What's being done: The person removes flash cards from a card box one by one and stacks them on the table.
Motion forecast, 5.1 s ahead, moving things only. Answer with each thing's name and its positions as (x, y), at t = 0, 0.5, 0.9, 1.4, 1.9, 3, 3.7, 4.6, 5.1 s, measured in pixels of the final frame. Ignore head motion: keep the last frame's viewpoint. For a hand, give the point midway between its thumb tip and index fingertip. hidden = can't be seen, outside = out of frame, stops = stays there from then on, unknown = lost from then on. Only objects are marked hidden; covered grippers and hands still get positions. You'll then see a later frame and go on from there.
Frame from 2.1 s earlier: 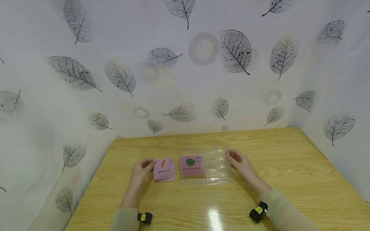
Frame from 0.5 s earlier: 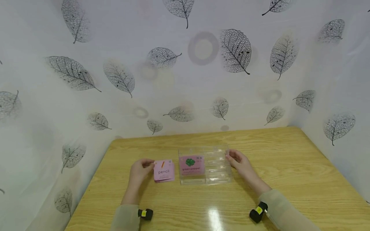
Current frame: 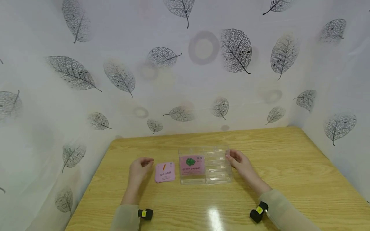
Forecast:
left hand: (152, 162) (152, 162) (152, 161) (152, 161) (155, 161) (161, 159) (165, 159) (173, 158) (175, 159)

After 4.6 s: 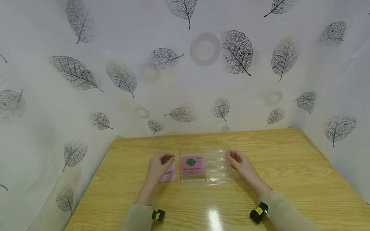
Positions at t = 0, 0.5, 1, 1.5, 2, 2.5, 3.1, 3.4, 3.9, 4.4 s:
left hand: (173, 158) (175, 159) (178, 159) (180, 160) (181, 159) (181, 161) (180, 159) (180, 158) stops

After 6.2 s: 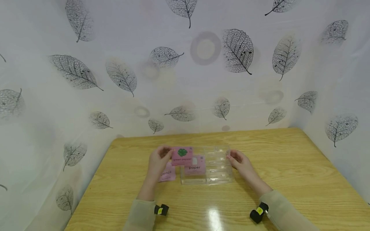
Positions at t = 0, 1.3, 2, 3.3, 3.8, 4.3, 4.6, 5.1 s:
pink green pepper flash card: (182, 157) (172, 157) (169, 160) (165, 166) (165, 168) stops
left hand: (172, 151) (162, 151) (158, 154) (155, 161) (154, 162) stops

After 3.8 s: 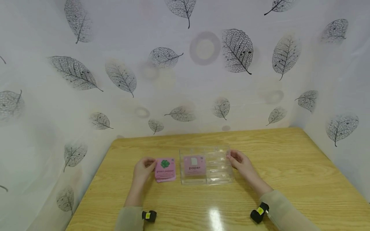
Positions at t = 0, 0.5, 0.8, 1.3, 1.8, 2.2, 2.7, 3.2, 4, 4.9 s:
left hand: (154, 163) (155, 164) (154, 165) (154, 165) (154, 165) (154, 163) (155, 162) (157, 161) (164, 161) (174, 160)

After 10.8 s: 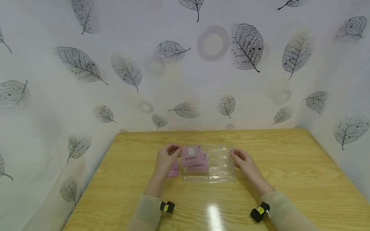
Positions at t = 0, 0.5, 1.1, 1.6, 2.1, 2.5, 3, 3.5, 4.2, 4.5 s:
pink paper flash card: (191, 155) (188, 155) (182, 154) (178, 155) (175, 156) (171, 156) (167, 158) (167, 160) (167, 164) (168, 165)
left hand: (181, 149) (178, 148) (171, 149) (167, 148) (164, 149) (160, 149) (156, 150) (156, 153) (158, 156) (158, 157)

